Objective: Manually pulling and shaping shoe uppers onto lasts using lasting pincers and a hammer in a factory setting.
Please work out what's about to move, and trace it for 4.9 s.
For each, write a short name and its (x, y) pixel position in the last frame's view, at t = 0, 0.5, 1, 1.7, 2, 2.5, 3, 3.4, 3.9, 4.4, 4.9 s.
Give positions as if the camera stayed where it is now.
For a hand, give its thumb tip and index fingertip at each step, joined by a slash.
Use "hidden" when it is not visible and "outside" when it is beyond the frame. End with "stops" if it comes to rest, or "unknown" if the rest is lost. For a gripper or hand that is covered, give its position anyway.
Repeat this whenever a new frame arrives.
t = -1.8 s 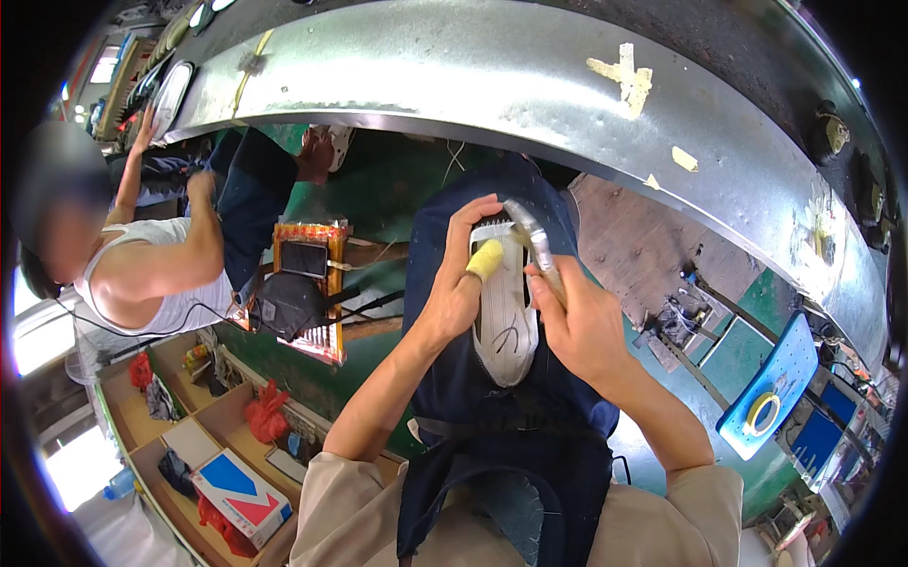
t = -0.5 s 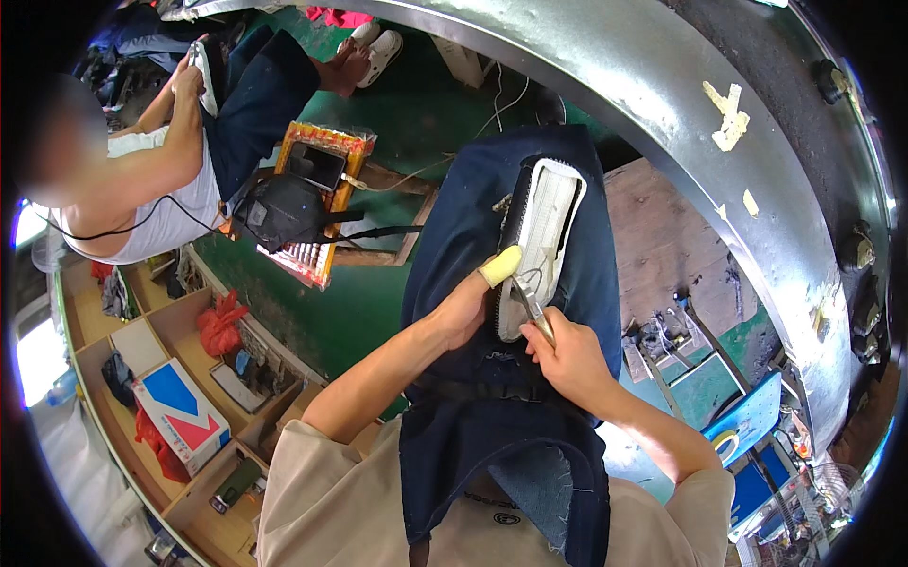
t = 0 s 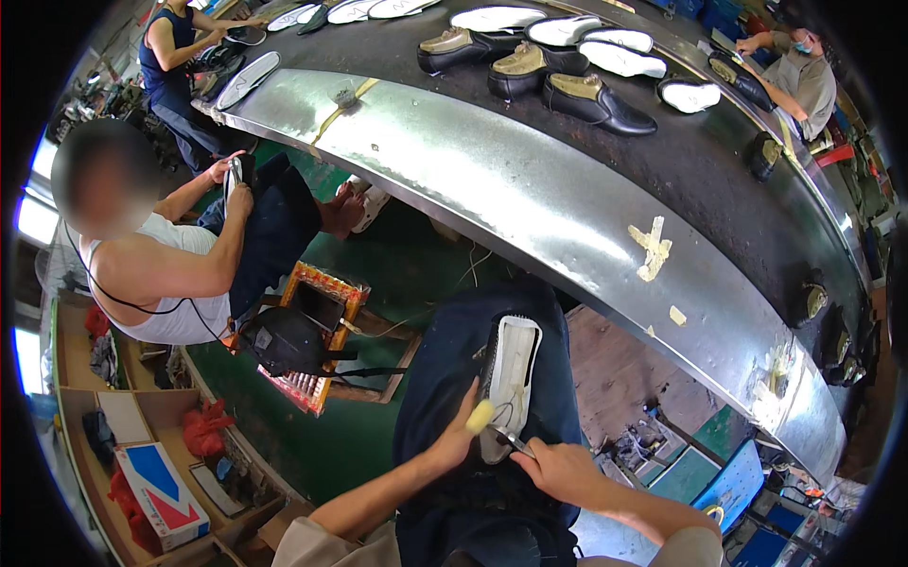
metal lasting pincers: (514, 441) (522, 394) (539, 377) (524, 361) (531, 360) (542, 358) (548, 353) (566, 364) (529, 415) (536, 394) (512, 404)
black shoe on last: (509, 383) (512, 379) (510, 386) (500, 383) (494, 389) (453, 384) (437, 416) (468, 371) (516, 382) (513, 381) (505, 383)
left hand: (485, 408)/(477, 379) (498, 419)/(474, 373) (478, 367)/(485, 340) (496, 366)/(479, 322) (491, 372)/(471, 326) (454, 368)/(462, 332) (369, 407)/(358, 380) (422, 311)/(439, 304) (482, 351)/(496, 334) (481, 364)/(490, 337) (475, 375)/(480, 344)
right hand: (513, 461)/(538, 459) (527, 414)/(544, 409) (547, 400)/(561, 406) (518, 384)/(521, 390) (496, 369)/(513, 364) (531, 377)/(542, 378) (543, 369)/(540, 378) (557, 388)/(557, 378) (528, 429)/(522, 436) (531, 407)/(522, 406) (514, 422)/(533, 414)

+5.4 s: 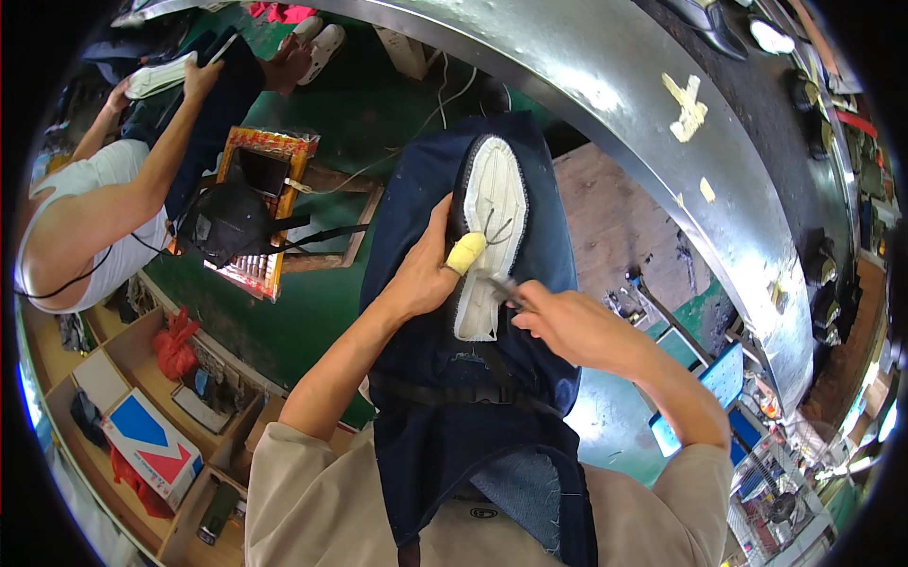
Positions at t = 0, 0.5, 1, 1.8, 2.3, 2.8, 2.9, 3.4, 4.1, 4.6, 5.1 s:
metal lasting pincers: (506, 291) (490, 336) (498, 271) (489, 244) (549, 253) (515, 217) (515, 205) (599, 226) (723, 184) stops
black shoe on last: (488, 234) (492, 237) (501, 239) (490, 232) (487, 246) (495, 257) (486, 250) (475, 246) (493, 238) (789, 172) (796, 178)
left hand: (468, 244)/(447, 192) (486, 279)/(443, 207) (502, 293)/(465, 201) (468, 202)/(470, 181) (482, 210)/(472, 173) (511, 242)/(484, 178) (498, 234)/(471, 178) (438, 212)/(465, 210) (470, 208)/(459, 192) (448, 224)/(460, 198) (415, 210)/(423, 210)
right hand: (511, 311)/(523, 302) (503, 351)/(524, 337) (511, 288)/(520, 272) (477, 268)/(479, 280) (540, 273)/(525, 270) (527, 231)/(547, 223) (517, 227)/(536, 220) (597, 232)/(583, 232) (483, 306)/(493, 251) (797, 186)/(780, 181) outside

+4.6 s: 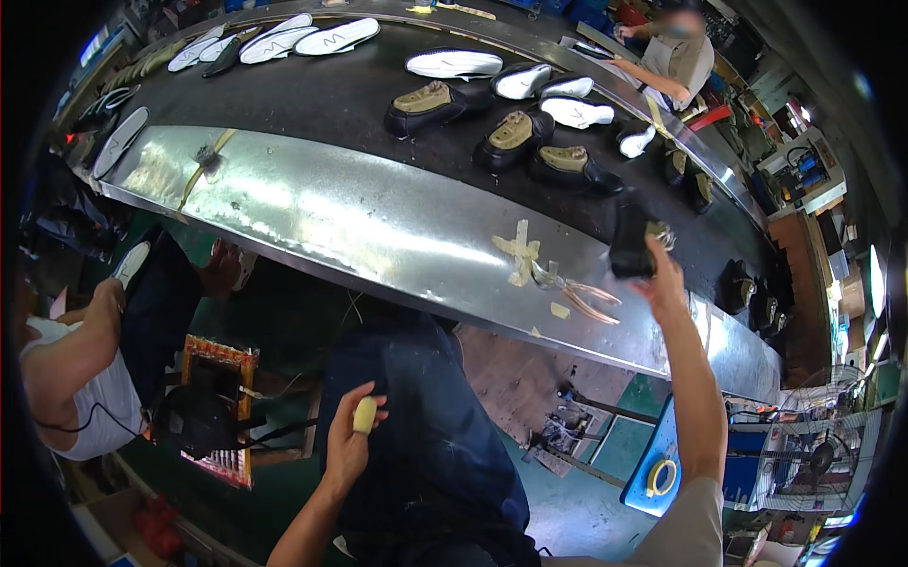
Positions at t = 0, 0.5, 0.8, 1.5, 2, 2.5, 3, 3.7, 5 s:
metal lasting pincers: (570, 289) (570, 289) (570, 289) (570, 289) (570, 289) (570, 289) (570, 289) (443, 414) (439, 409)
black shoe on last: (634, 235) (640, 240) (645, 244) (658, 255) stops
black shoe on last: (521, 81) (521, 81) (518, 135) (498, 323) (406, 414) (425, 421) (384, 406) (411, 424) (410, 432)
left hand: (367, 411)/(372, 389) (346, 403)/(354, 402) (336, 404)/(347, 402) (384, 367)/(414, 357) (384, 389)/(389, 385) (437, 407)/(386, 380) (318, 378)/(368, 362) (394, 374)/(383, 348) (393, 391)/(389, 356)
right hand: (649, 240)/(637, 244) (529, 102)/(527, 105) (508, 99)/(533, 108) (553, 227)/(548, 233) (432, 456)/(415, 438) (439, 479)/(457, 468) (575, 279)/(582, 259) (444, 425)/(424, 426) (435, 429)/(440, 427)

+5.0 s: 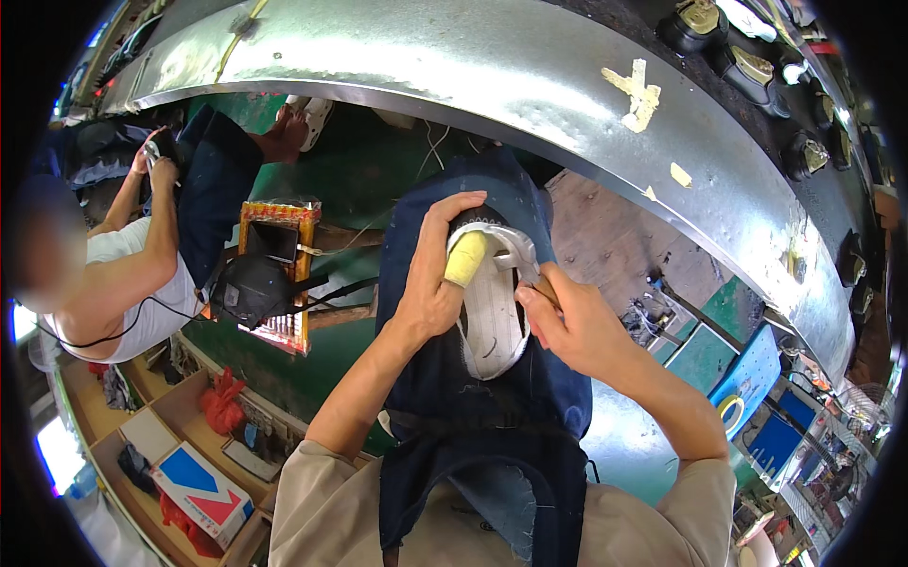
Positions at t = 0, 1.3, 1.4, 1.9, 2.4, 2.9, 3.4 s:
metal lasting pincers: (531, 274) (509, 298) (476, 347) (489, 293) (509, 289) (484, 254) (502, 328)
black shoe on last: (491, 298) (498, 289) (499, 286) (505, 292) (486, 287) (491, 288) (500, 282)
left hand: (476, 244)/(477, 201) (470, 221)/(488, 189) (481, 215)/(494, 184) (467, 267)/(467, 227) (481, 279)/(450, 221) (486, 282)/(452, 218) (496, 273)/(458, 209)
right hand: (521, 298)/(527, 295) (542, 304)/(554, 297) (523, 335)/(529, 325) (529, 317)/(541, 304) (518, 320)/(527, 314) (497, 266)/(515, 255) (518, 347)/(540, 337)

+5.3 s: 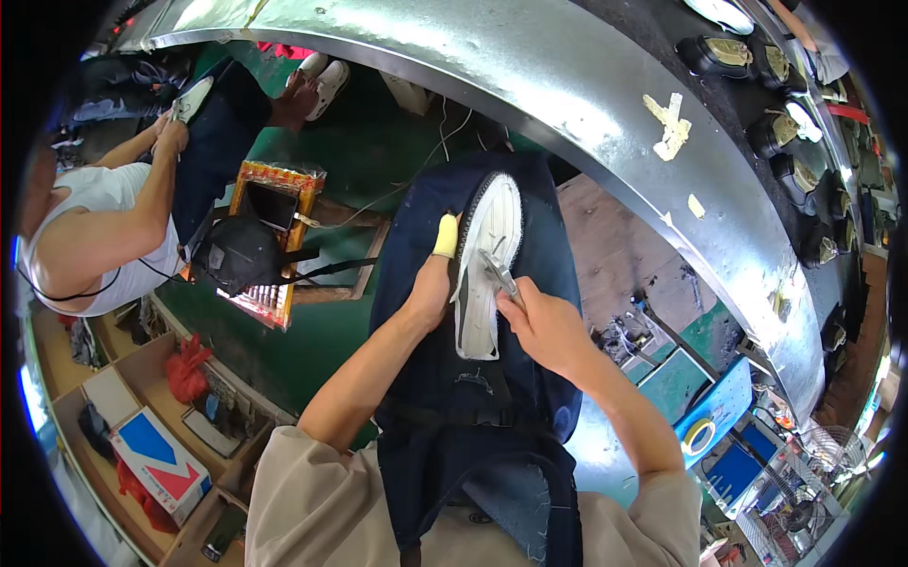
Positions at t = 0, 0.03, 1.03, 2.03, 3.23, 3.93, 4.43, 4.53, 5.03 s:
metal lasting pincers: (502, 278) (500, 280) (482, 270) (507, 317) (514, 248) (550, 247) (693, 183) (684, 171) (697, 174)
black shoe on last: (487, 264) (483, 265) (485, 257) (473, 259) (476, 261) (457, 262) (465, 276) (469, 280) (444, 276)
left hand: (442, 222)/(475, 223) (440, 228)/(470, 224) (446, 245)/(457, 217) (476, 299)/(429, 229) (472, 249)/(458, 214) (415, 225)/(457, 224) (424, 231)/(486, 253) (429, 230)/(490, 253) (401, 238)/(464, 252)
right hand: (516, 300)/(522, 292) (508, 300)/(517, 295) (491, 292)/(511, 287) (513, 353)/(534, 345) (515, 283)/(519, 276) (546, 250)/(540, 260) (691, 201)/(698, 186) (689, 200)/(699, 177) (505, 312)/(487, 309)

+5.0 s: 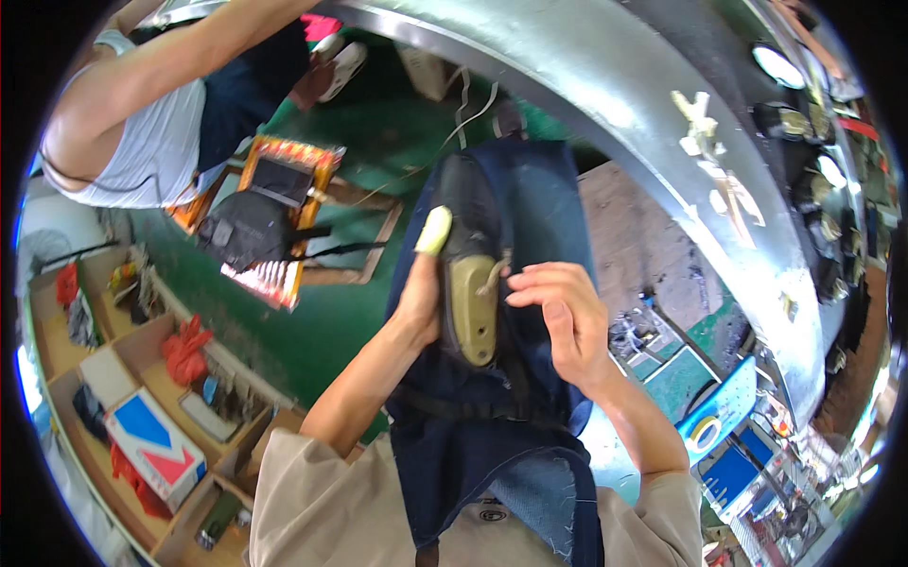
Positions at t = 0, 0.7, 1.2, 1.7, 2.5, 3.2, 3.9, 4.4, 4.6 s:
metal lasting pincers: (731, 191) (731, 191) (731, 191) (731, 191) (731, 191) (599, 202) (540, 240) (557, 247) (543, 202)
black shoe on last: (470, 264) (716, 67) (744, 61) stops
black shoe on last: (777, 67) (777, 67) (772, 68) (797, 105) (523, 266) stops
left hand: (432, 222)/(493, 241) (440, 211)/(460, 202) (411, 216)/(422, 214) (444, 206)/(454, 205) (469, 224)/(517, 227) (506, 205)/(504, 160) (498, 221)/(503, 177) (504, 208)/(512, 172) (502, 208)/(509, 168)
right hand: (539, 303)/(520, 299) (725, 73)/(719, 85) (782, 67)/(790, 81) (804, 129)/(798, 133) (698, 165)/(704, 143) (563, 236)/(588, 221) (529, 265)/(543, 262) (549, 279)/(558, 275) (535, 237)/(548, 232)

